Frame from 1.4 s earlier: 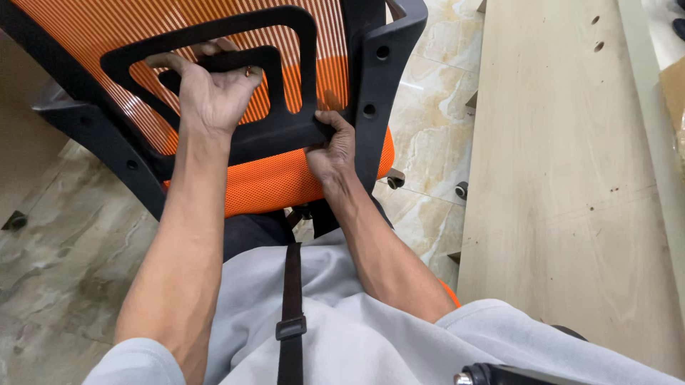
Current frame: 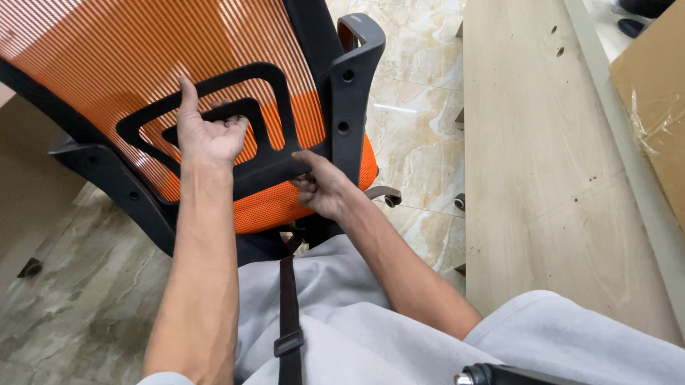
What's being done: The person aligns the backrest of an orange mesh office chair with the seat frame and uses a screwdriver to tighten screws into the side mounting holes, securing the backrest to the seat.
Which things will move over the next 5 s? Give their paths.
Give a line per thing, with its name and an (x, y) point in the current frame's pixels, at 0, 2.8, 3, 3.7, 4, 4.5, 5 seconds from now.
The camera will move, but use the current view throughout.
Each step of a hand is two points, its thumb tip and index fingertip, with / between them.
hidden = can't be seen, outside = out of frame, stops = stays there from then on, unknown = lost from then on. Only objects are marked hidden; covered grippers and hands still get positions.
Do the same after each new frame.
orange mesh chair backrest: (177, 70) (222, 115) (222, 112) (236, 92) (248, 87) (238, 91) (236, 91)
orange chair seat with armrests and base: (262, 182) (262, 182) (262, 182) (262, 182) (262, 182) (262, 182) (247, 168)
left hand: (181, 76)/(217, 92) (295, 164)/(295, 162) (295, 162)/(297, 160) (311, 142)/(311, 138) (314, 136)/(314, 130) (310, 151)/(308, 148) (302, 139)/(301, 135)

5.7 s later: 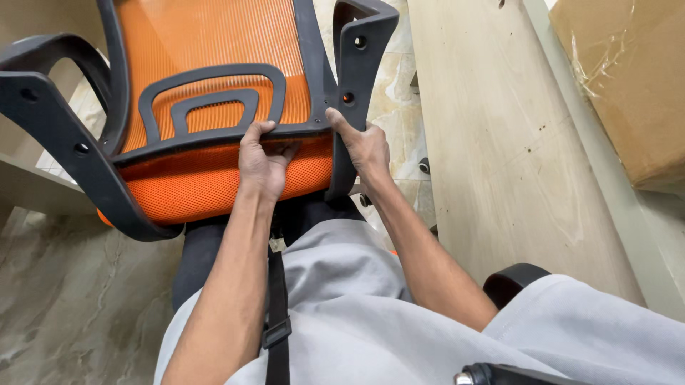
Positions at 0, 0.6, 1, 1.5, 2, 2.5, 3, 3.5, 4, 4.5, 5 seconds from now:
orange mesh chair backrest: (211, 59) (237, 59) (228, 54) (217, 70) (213, 75) (196, 80) (220, 72) (226, 77) (228, 65) (241, 71) (218, 81)
orange chair seat with armrests and base: (219, 166) (249, 161) (237, 169) (231, 173) (228, 177) (216, 185) (220, 177) (226, 181) (222, 189) stops
left hand: (271, 126)/(273, 121) (277, 115)/(284, 115) (252, 123)/(261, 118) (233, 132)/(239, 122) (236, 132)/(239, 122) (233, 134)/(233, 119) (228, 130)/(235, 115) (228, 140)/(233, 120) (243, 144)/(247, 127) (260, 139)/(266, 127) (266, 145)/(265, 128)
right hand: (327, 120)/(342, 137) (327, 159)/(371, 133) (308, 174)/(352, 143) (293, 177)/(333, 147) (295, 172)/(336, 143) (293, 166)/(334, 139) (292, 164)/(320, 150) (304, 161)/(321, 164) (322, 87)/(308, 102) (326, 95)/(317, 96) (329, 83)/(314, 92)

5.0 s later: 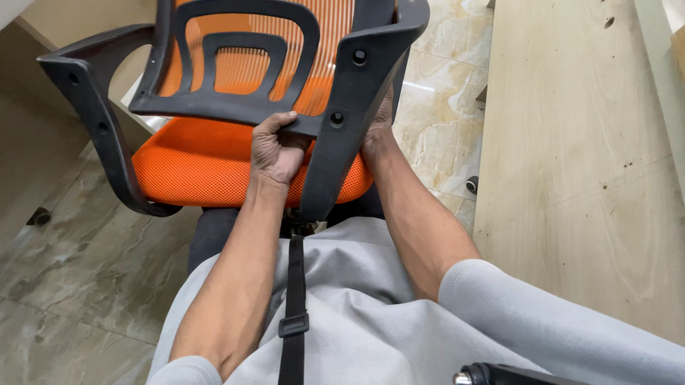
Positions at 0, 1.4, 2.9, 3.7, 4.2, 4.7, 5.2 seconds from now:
orange mesh chair backrest: (257, 37) (253, 19) (254, 29) (230, 52) (232, 66) (238, 60) (256, 40)
small black screw: hidden (424, 97) (336, 128) hidden hidden (338, 139) (338, 139)
left hand: (293, 115)/(297, 97) (290, 120)/(293, 104) (291, 120)/(297, 109) (286, 128)/(284, 125) (285, 128)/(281, 126) (286, 133)/(283, 126) (293, 122)/(293, 117)
right hand: (374, 61)/(356, 68) (415, 94)/(409, 90) (336, 129)/(342, 129) (324, 131)/(332, 127) (320, 128)/(333, 124) outside outside

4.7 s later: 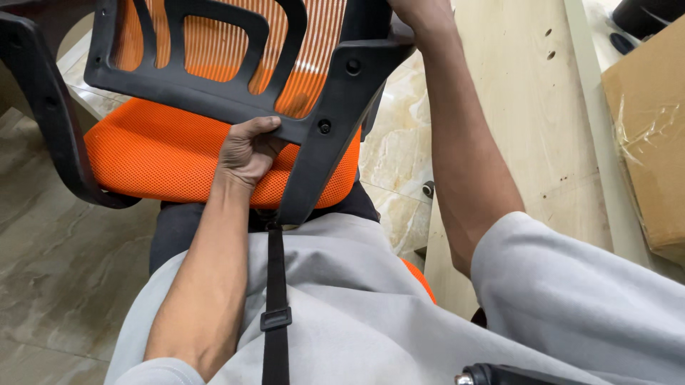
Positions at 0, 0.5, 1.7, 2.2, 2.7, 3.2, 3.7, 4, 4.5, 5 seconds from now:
orange mesh chair backrest: (227, 37) (251, 18) (224, 23) (226, 29) (249, 27) (244, 26) (245, 29) (224, 33) (226, 24) (234, 3)
left hand: (273, 119)/(270, 112) (280, 109)/(281, 104) (283, 109)/(303, 107) (293, 106)/(307, 97) (307, 109)/(317, 102) (306, 117)/(314, 109) (306, 120)/(314, 109) (305, 119)/(317, 107) (308, 114)/(314, 103) (315, 112)/(321, 109)

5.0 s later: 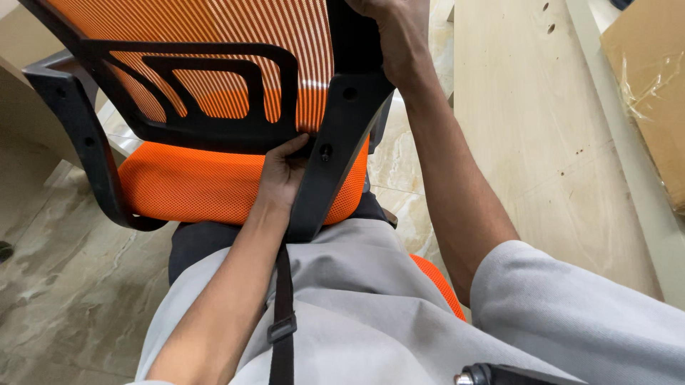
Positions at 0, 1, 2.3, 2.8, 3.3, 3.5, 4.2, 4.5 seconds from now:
orange mesh chair backrest: (203, 51) (218, 47) (222, 56) (213, 59) stops
left hand: (302, 136)/(308, 132) (319, 146)/(276, 128) (325, 168)/(305, 148) (323, 160)/(317, 161) (323, 156)/(308, 143) (323, 157)/(307, 144) (321, 158)/(300, 136) (321, 158)/(304, 143)
right hand: outside/(359, 6) outside/(393, 16) outside/(392, 21) outside/(381, 7) outside/(388, 9) outside/(384, 10) (354, 11)/(365, 19) (352, 5)/(365, 13)

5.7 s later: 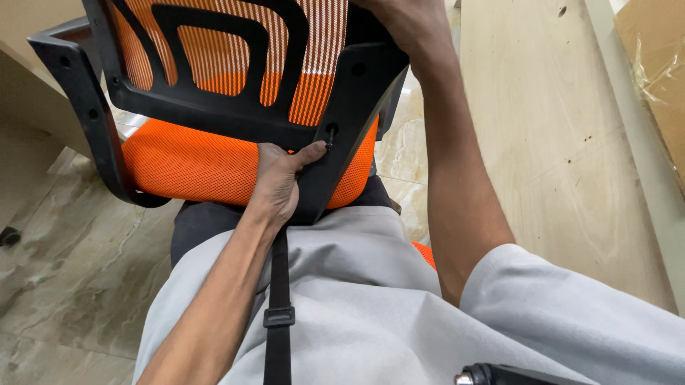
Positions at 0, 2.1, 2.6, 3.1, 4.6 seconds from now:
orange mesh chair backrest: (223, 45) (112, 62) (43, 78) outside outside
orange chair seat with armrests and base: (243, 157) (172, 184) (128, 202) (74, 227) (62, 227)
left hand: (325, 148)/(316, 143) (260, 146)/(257, 152) (229, 154)/(221, 162) (180, 165)/(170, 162) (181, 161)/(130, 149)
right hand: outside/(365, 3) outside/(285, 3) unknown

